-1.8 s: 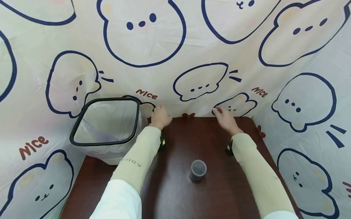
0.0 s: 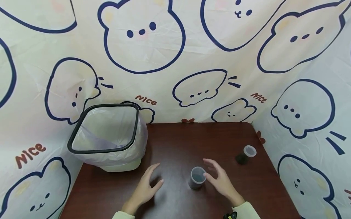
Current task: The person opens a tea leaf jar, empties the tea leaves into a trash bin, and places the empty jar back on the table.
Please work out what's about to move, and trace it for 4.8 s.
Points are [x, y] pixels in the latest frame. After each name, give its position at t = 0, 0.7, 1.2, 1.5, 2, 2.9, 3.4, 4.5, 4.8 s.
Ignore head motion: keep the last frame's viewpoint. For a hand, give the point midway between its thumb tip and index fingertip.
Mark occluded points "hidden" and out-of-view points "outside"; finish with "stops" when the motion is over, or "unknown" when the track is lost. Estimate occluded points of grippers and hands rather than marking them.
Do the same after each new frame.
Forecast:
clear plastic jar of dark tea leaves: [196, 180] [196, 180] [197, 180] [196, 179] [193, 177] [187, 178] stops
round translucent jar lid: [199, 175] [199, 175] [199, 175] [200, 174] [199, 171] [194, 173] stops
left hand: [158, 171] [164, 181] [164, 181] [164, 181] [170, 178] [181, 179] stops
right hand: [200, 166] [193, 175] [192, 175] [193, 173] [192, 171] [187, 172] stops

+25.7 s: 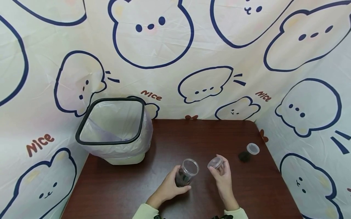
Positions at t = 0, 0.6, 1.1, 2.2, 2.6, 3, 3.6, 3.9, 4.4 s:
round translucent jar lid: [216, 163] [212, 166] [212, 170] [217, 176] stops
right hand: [210, 161] [207, 164] [207, 169] [213, 174] [213, 175] [214, 176] [211, 166] [206, 161] [196, 162]

